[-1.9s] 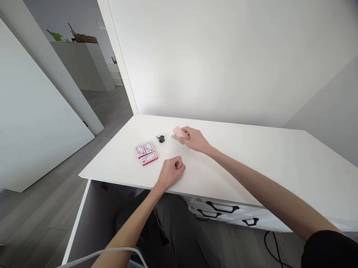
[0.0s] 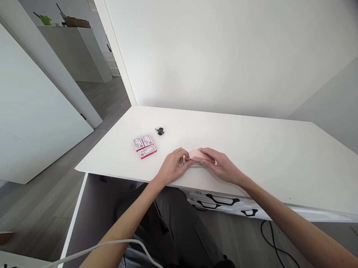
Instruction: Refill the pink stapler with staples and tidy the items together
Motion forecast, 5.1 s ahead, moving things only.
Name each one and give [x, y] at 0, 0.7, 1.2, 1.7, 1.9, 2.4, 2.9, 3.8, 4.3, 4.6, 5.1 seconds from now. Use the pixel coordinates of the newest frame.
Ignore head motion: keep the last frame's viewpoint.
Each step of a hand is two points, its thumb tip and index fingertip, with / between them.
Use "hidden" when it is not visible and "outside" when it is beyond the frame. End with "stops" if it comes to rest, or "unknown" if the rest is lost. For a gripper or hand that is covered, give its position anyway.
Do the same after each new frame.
pink stapler: [197, 156] [203, 157] [210, 162] [215, 161] [219, 159] [228, 155] stops
red and white staple box: [147, 152] [147, 152] [147, 152] [147, 152] [152, 151] [160, 158] [194, 163] [195, 163] [198, 157] [195, 160] [194, 161]
left hand: [194, 161]/[188, 163] [198, 166]/[194, 164] [198, 168]/[195, 163] [179, 154]/[177, 148] [156, 153]/[152, 147] [159, 162]/[155, 156] [193, 169]/[188, 155] [195, 172]/[191, 159] [184, 163]/[187, 156] stops
right hand: [201, 160]/[197, 155] [207, 158]/[203, 149] [223, 163]/[224, 155] [229, 165]/[230, 159] [233, 163]/[234, 158] [256, 163]/[257, 158] [212, 175]/[207, 170] [204, 164]/[208, 162] [209, 162]/[212, 161] [210, 163]/[209, 165] [208, 163]/[207, 166]

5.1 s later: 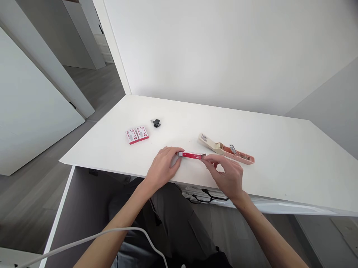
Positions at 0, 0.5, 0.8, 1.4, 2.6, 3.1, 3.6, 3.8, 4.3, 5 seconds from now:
red and white staple box: [191, 156] [190, 155] [190, 154] [191, 152] [194, 160] [151, 144] [143, 143] stops
small silver staple strip: hidden [183, 159] [183, 159] [183, 159] [183, 159] [183, 159] [185, 158] [186, 157] [198, 148] hidden
left hand: [180, 157]/[184, 151] [189, 162]/[183, 153] [186, 159]/[185, 155] [186, 162]/[184, 151] [190, 164]/[185, 166] [144, 143]/[144, 151] [137, 145]/[130, 158] [147, 147]/[139, 159] [194, 154]/[192, 145] [205, 151]/[206, 149]
right hand: [206, 159]/[205, 161] [203, 157]/[204, 157] [202, 156]/[205, 156] [203, 154]/[206, 155] [203, 157]/[202, 156] [192, 163]/[191, 159] [183, 162]/[182, 156] [184, 160]/[183, 159] [201, 145]/[195, 150] [244, 154]/[245, 147]

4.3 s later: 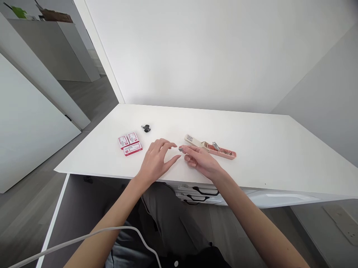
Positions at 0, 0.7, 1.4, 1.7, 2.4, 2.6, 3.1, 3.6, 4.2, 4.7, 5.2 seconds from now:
pink stapler: [211, 148] [211, 147] [210, 149] [203, 153] [202, 155] [202, 156] [201, 156] [201, 156] [190, 158] [183, 159] [182, 156]
left hand: [178, 155]/[176, 147] [188, 152]/[190, 150] [197, 148]/[197, 147] [196, 149]/[195, 149] [193, 155]/[192, 155] [193, 155]/[192, 155] [191, 156]/[189, 156] [192, 157]/[190, 156] [188, 160]/[181, 163] [177, 169]/[176, 160] [174, 165]/[173, 157]
right hand: [182, 146]/[179, 151] [224, 152]/[227, 145] [222, 150]/[223, 146] [214, 154]/[215, 150] [211, 156]/[211, 153] [210, 156]/[211, 152] [209, 157]/[212, 153] [206, 155]/[208, 148] [185, 161]/[187, 152] [177, 162]/[176, 154] [179, 163]/[175, 150]

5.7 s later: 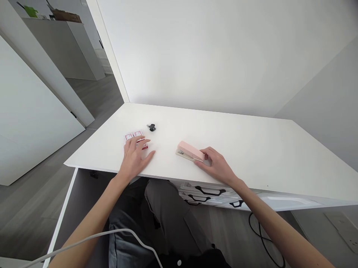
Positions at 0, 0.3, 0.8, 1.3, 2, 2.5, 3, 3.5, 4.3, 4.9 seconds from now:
pink stapler: [191, 152] [184, 144] [158, 136] [148, 132] [202, 144] [208, 147] stops
red and white staple box: [143, 146] [138, 147] [138, 146] [137, 146] [143, 146] [198, 153] [203, 150] stops
red and white staple box: [129, 137] [130, 139] [128, 138] [129, 137] [129, 137] [129, 137] [129, 137] [136, 138] [192, 142] [200, 148]
red and white staple box: [138, 134] [138, 136] [138, 136] [137, 135] [137, 135] [137, 135] [137, 135] [146, 135] [191, 148] [199, 155]
left hand: [153, 151]/[151, 142] [144, 147]/[131, 131] [135, 142]/[121, 130] [117, 134]/[115, 132] [147, 159]/[148, 146] [199, 157]/[202, 147] [167, 145]/[167, 136] [148, 141]/[140, 130] [203, 156]/[201, 127] [198, 163]/[195, 137]
right hand: [197, 161]/[198, 157] [187, 154]/[187, 148] [159, 146]/[163, 141] [148, 141]/[155, 139] [202, 154]/[206, 137] [204, 160]/[211, 138] [217, 163]/[219, 141] [217, 159]/[218, 141] [217, 158]/[215, 145] [217, 161]/[214, 147]

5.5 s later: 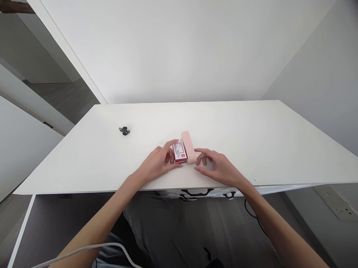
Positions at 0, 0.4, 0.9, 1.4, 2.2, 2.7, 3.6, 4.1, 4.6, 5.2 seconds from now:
bunch of black keys: [124, 130] [124, 130] [124, 130] [124, 130] [134, 132] [171, 138] [176, 140] [176, 141] stops
left hand: [182, 165]/[180, 143] [181, 167]/[173, 139] [181, 166]/[173, 138] [162, 150]/[158, 135] [135, 132]/[134, 123] [173, 140]/[177, 130] [165, 144]/[173, 134] [146, 145]/[150, 137] [121, 146]/[124, 138] [120, 147]/[124, 138]
right hand: [197, 167]/[192, 153] [197, 167]/[193, 153] [197, 168]/[193, 154] [197, 167]/[193, 152] [197, 166]/[193, 152] [196, 165]/[192, 151] [197, 165]/[193, 151] [204, 157]/[201, 149] [134, 168]/[141, 150] [153, 142]/[165, 131]

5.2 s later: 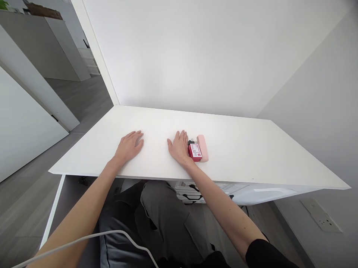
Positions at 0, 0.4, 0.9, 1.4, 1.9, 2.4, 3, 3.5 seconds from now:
pink stapler: [203, 147] [214, 148] [241, 145] [252, 147] [255, 146] stops
red and white staple box: [196, 159] [207, 159] [235, 155] [246, 158] [250, 157] stops
red and white staple box: [196, 150] [206, 150] [233, 146] [245, 149] [249, 148] stops
red and white staple box: [196, 157] [207, 156] [235, 153] [246, 155] [250, 155] stops
bunch of black keys: [191, 142] [200, 141] [225, 139] [238, 140] stops
right hand: [169, 140]/[179, 132] [180, 139]/[186, 131] [206, 136]/[211, 129] [218, 137]/[223, 130] [220, 144]/[221, 135] [220, 143]/[221, 135] [218, 140]/[224, 134] [209, 149]/[212, 141]

